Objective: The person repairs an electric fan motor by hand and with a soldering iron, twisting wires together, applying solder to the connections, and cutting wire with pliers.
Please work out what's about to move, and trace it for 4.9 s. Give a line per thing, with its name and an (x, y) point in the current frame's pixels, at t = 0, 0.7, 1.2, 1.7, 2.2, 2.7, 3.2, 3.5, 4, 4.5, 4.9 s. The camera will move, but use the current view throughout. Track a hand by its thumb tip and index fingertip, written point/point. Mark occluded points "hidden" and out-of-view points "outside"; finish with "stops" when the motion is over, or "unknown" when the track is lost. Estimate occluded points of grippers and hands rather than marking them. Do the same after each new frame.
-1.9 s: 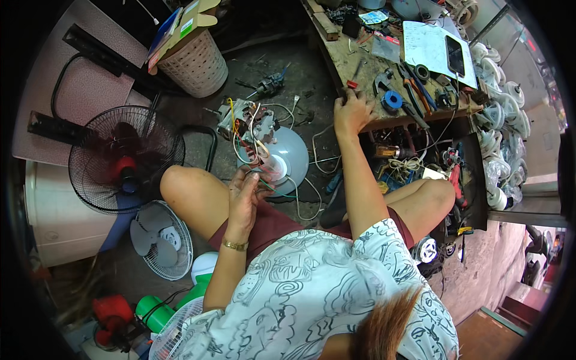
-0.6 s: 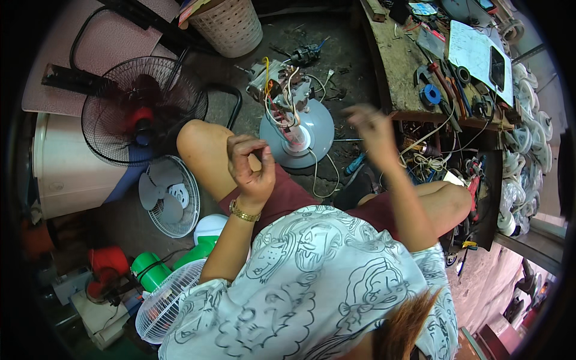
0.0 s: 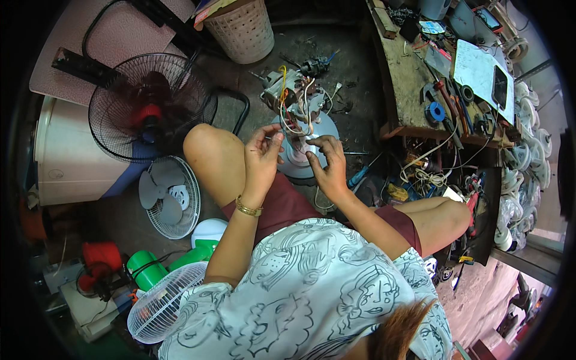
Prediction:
short black wire: (295, 135) (302, 134) (299, 145) (287, 144) (306, 143) (336, 123) (338, 127) (340, 129) (333, 120) (327, 111) (307, 92)
left hand: (282, 135)/(280, 128) (292, 141)/(283, 132) (299, 152)/(297, 147) (283, 146)/(281, 143) (284, 139)/(276, 120) (326, 122)/(320, 125) (329, 130)/(320, 130) (332, 129)/(325, 134) (324, 124)/(315, 126) (318, 114)/(311, 116) (302, 100)/(295, 98)
right hand: (307, 156)/(311, 144) (317, 130)/(321, 122) (309, 157)/(304, 141) (303, 148)/(302, 137) (312, 151)/(315, 139) (343, 136)/(348, 112) (341, 140)/(345, 117) (345, 138)/(345, 114) (337, 134)/(339, 111) (333, 115)/(334, 101) (323, 82)/(318, 80)

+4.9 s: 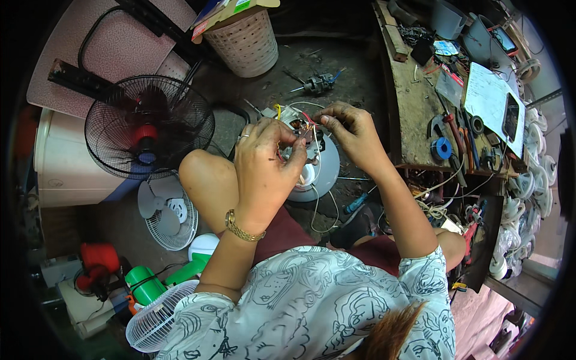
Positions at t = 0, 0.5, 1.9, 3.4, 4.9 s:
right hand: (322, 119)/(316, 115) (313, 134)/(313, 126) (313, 137)/(310, 125) (312, 133)/(310, 126) (303, 143)/(305, 127)

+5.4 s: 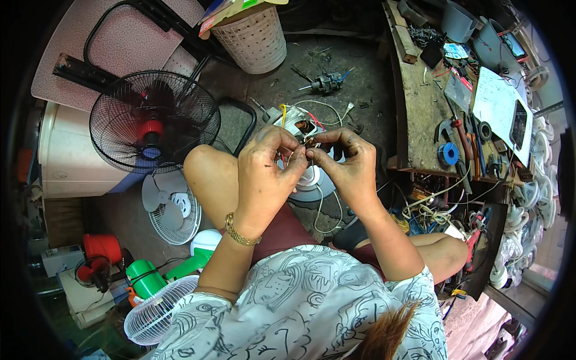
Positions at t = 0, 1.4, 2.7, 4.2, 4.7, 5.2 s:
short black wire: (306, 146) (310, 144) (308, 144) (312, 137) (311, 140) (318, 134)
left hand: (300, 152)/(292, 148) (303, 149)/(294, 147) (303, 153)/(294, 150) (303, 144)/(305, 129) stops
right hand: (310, 153)/(318, 141) (315, 147)/(313, 132) (317, 142)/(314, 140) (319, 143)/(321, 133) (316, 153)/(321, 134) (321, 134)/(327, 125)

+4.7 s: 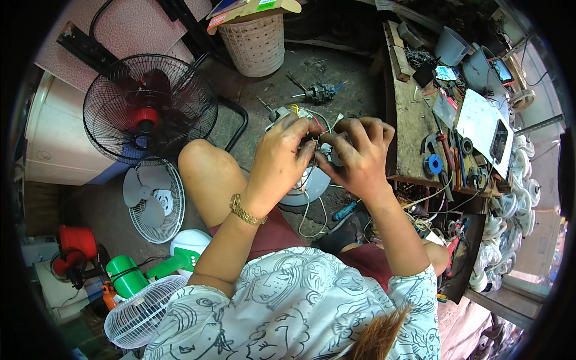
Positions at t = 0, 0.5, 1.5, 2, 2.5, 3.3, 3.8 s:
short black wire: (318, 141) (323, 138) (329, 136) (327, 147) (329, 158) (322, 161) (321, 161)
left hand: (310, 144)/(314, 131) (313, 144)/(313, 131) (317, 144)/(314, 142) (309, 139)/(305, 136) (305, 138)/(303, 133) (297, 130)/(297, 126) (302, 146)/(308, 134)
right hand: (321, 154)/(329, 136) (327, 137)/(332, 128) (336, 123)/(327, 130) (332, 136)/(331, 131) (317, 149)/(321, 137) (317, 154)/(318, 142) (316, 156)/(318, 145)

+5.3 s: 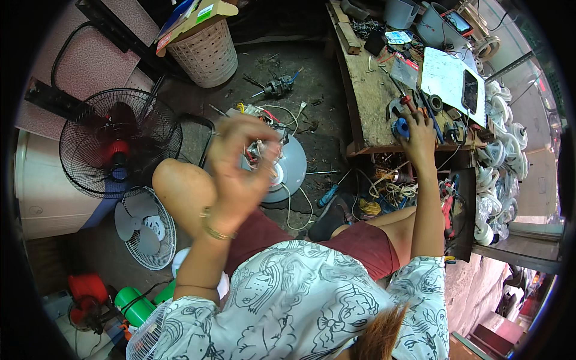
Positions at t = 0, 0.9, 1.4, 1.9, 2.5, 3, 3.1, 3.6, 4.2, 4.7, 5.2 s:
red-handled soldering iron: (407, 100) (407, 100) (407, 100) (407, 100) (407, 100) (407, 100) (407, 100) (407, 100) (407, 99) (381, 69) (329, 89)
blue spool of solder wire: (401, 128) (337, 154) (228, 200) (206, 178) (225, 163) (222, 161) (226, 161) (228, 164) (196, 141) (201, 135) hidden
short black wire: (284, 139) (284, 139) (272, 154) (261, 167) (262, 162) (266, 154) stops
left hand: (278, 142)/(273, 140) (339, 166)/(350, 161) (278, 181)/(283, 182) (242, 156)/(247, 159) (258, 148)/(257, 153) (257, 148)/(257, 151) (260, 149)/(259, 148) (262, 157)/(259, 152) (220, 126)/(220, 125) (237, 124)/(235, 118) (243, 128)/(244, 119)
right hand: (404, 133)/(405, 115) (344, 186)/(344, 172) (298, 139)/(296, 118) (284, 164)/(265, 144) (286, 164)/(276, 148) (269, 163)/(279, 150) (274, 160)/(284, 146) (291, 144)/(296, 134) (410, 110)/(420, 107) (390, 78)/(387, 61) (338, 92)/(334, 75)

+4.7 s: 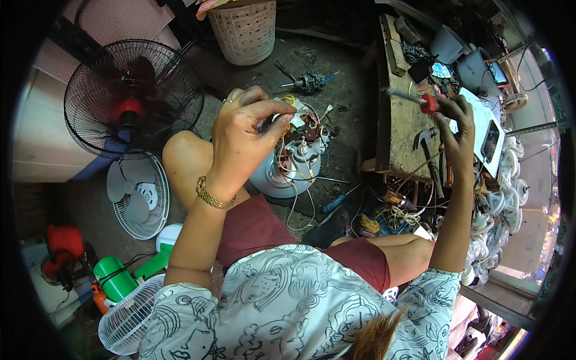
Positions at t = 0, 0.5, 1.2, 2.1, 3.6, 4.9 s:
red-handled soldering iron: (429, 104) (382, 109) stops
left hand: (284, 117)/(285, 110) (289, 123)/(295, 115) (288, 124)/(294, 116) (291, 127)/(300, 116) (299, 126)/(297, 122) (296, 125)/(299, 117)
right hand: (436, 116)/(438, 99) (391, 116)/(393, 99) (390, 116)/(391, 100) (388, 115)/(389, 98) stops

